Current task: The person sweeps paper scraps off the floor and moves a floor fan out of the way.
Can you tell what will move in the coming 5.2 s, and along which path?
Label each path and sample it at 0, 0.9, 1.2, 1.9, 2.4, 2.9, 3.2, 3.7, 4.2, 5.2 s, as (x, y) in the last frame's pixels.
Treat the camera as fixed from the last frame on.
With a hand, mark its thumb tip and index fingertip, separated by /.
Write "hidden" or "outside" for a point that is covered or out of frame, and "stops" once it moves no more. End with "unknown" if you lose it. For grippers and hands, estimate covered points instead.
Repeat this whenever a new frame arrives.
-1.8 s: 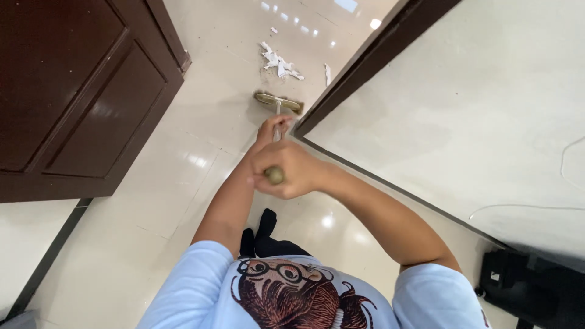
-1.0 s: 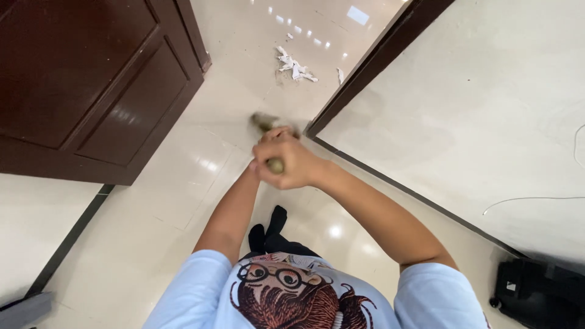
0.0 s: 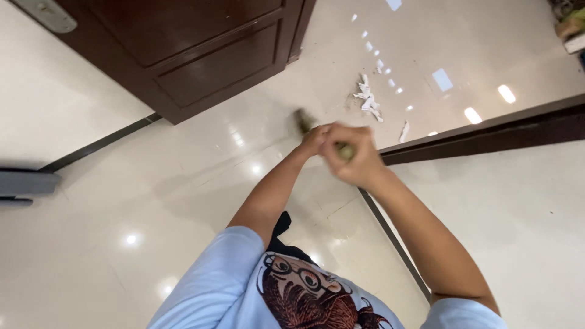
broom with metal handle: (320, 135) (251, 157) (251, 142) (324, 95) (349, 64) (352, 38) (390, 14) (374, 54) (335, 124) (247, 226)
left hand: (335, 135)/(346, 128) (261, 158)/(273, 151) (272, 144)/(280, 132) (318, 108)/(331, 97) (334, 88)/(339, 87) (349, 69)/(354, 66) (374, 50)/(377, 50) (373, 82)/(376, 82) (335, 134)/(342, 129) (246, 222)/(247, 231)
right hand: (324, 143)/(329, 148) (275, 114)/(285, 138) (223, 157)/(238, 169) (373, 33)/(373, 60) outside/(469, 8) (382, 2)/(386, 17) outside (399, 7)/(399, 25) (338, 128)/(332, 137) (217, 232)/(201, 254)

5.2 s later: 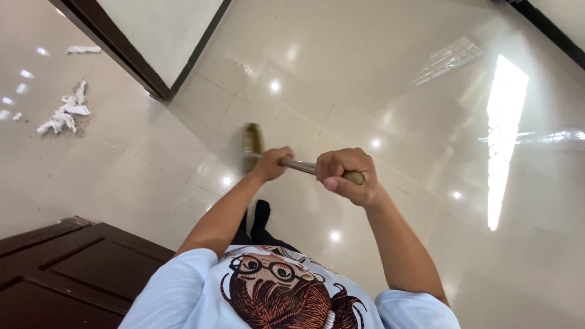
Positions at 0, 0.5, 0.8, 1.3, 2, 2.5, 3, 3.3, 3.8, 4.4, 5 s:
broom with metal handle: (291, 163) (313, 147) (320, 120) (285, 107) (362, 23) outside outside outside outside outside outside
left hand: (284, 164)/(290, 159) (313, 145)/(318, 141) (326, 125)/(330, 129) (274, 115)/(278, 111) (360, 48)/(362, 47) (342, 15)/(345, 8) outside outside outside outside outside
right hand: (316, 184)/(336, 186) (452, 142)/(449, 169) (268, 134)/(289, 135) (374, 71)/(379, 88) (394, 13)/(406, 15) outside outside outside outside outside outside

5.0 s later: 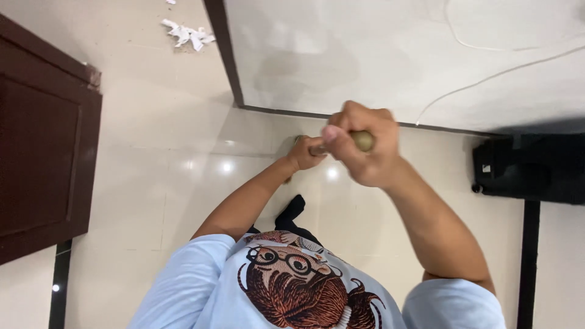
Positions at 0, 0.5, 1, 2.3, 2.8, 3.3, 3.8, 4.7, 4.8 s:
broom with metal handle: (316, 149) (229, 132) (171, 164) (97, 69) (134, 76) (124, 85) (94, 55) outside outside
left hand: (328, 156)/(325, 150) (248, 132)/(249, 125) (194, 167)/(196, 161) (146, 70)/(142, 67) (172, 81)/(168, 83) (162, 85)/(149, 77) (135, 55)/(138, 64) (139, 34)/(143, 22) (153, 17)/outside
right hand: (329, 126)/(347, 146) (266, 117)/(283, 136) (130, 101)/(160, 112) (35, 92)/(58, 86) (48, 51)/(83, 56) (25, 51)/(53, 58) outside/(14, 13) outside outside

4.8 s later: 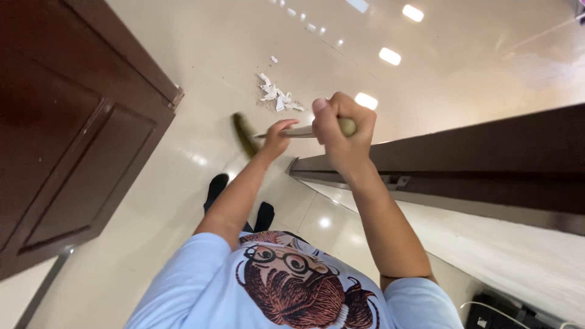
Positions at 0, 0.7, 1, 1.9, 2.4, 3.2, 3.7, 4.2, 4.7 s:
broom with metal handle: (288, 133) (237, 63) (242, 1) outside (281, 16) (332, 19) (333, 86) (344, 113) (331, 104)
pile of white paper scraps: (278, 96) (278, 96) outside outside (342, 97) stops
left hand: (287, 135)/(298, 122) (250, 95)/(263, 91) (271, 62)/(285, 57) (306, 43)/(313, 35) (281, 74)/(293, 71) (331, 64)/(327, 63) (329, 114)/(327, 106) (335, 128)/(353, 108) (325, 189)/(349, 175)
right hand: (320, 102)/(328, 131) (287, 4)/(283, 31) outside outside outside outside (385, 80)/(382, 97) (364, 138)/(381, 151) (351, 212)/(367, 219)

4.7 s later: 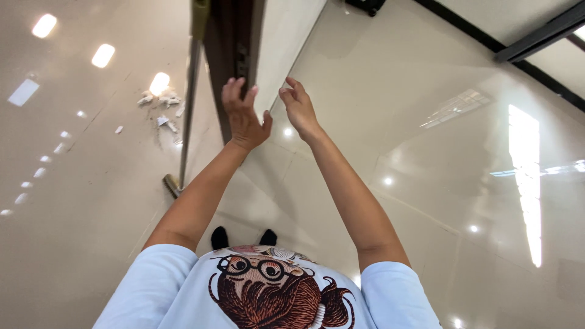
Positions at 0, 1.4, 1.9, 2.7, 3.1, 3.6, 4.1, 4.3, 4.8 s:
left hand: (264, 110)/(254, 87) (460, 91)/(480, 73) (514, 121)/(535, 108) outside outside outside outside outside outside
right hand: (283, 89)/(288, 78) (490, 99)/(498, 103) (546, 130)/(555, 136) outside outside outside outside outside outside

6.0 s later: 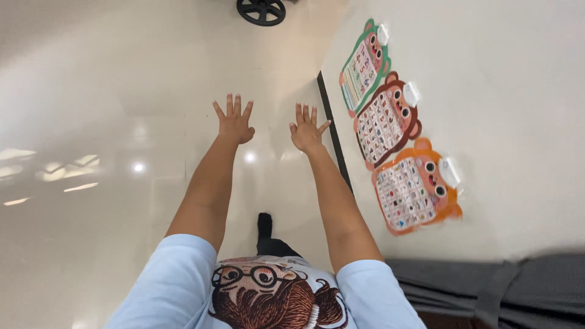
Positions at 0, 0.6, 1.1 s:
left hand: (251, 130)/(250, 100) (240, 20)/outside outside
right hand: (293, 124)/(299, 103) outside outside

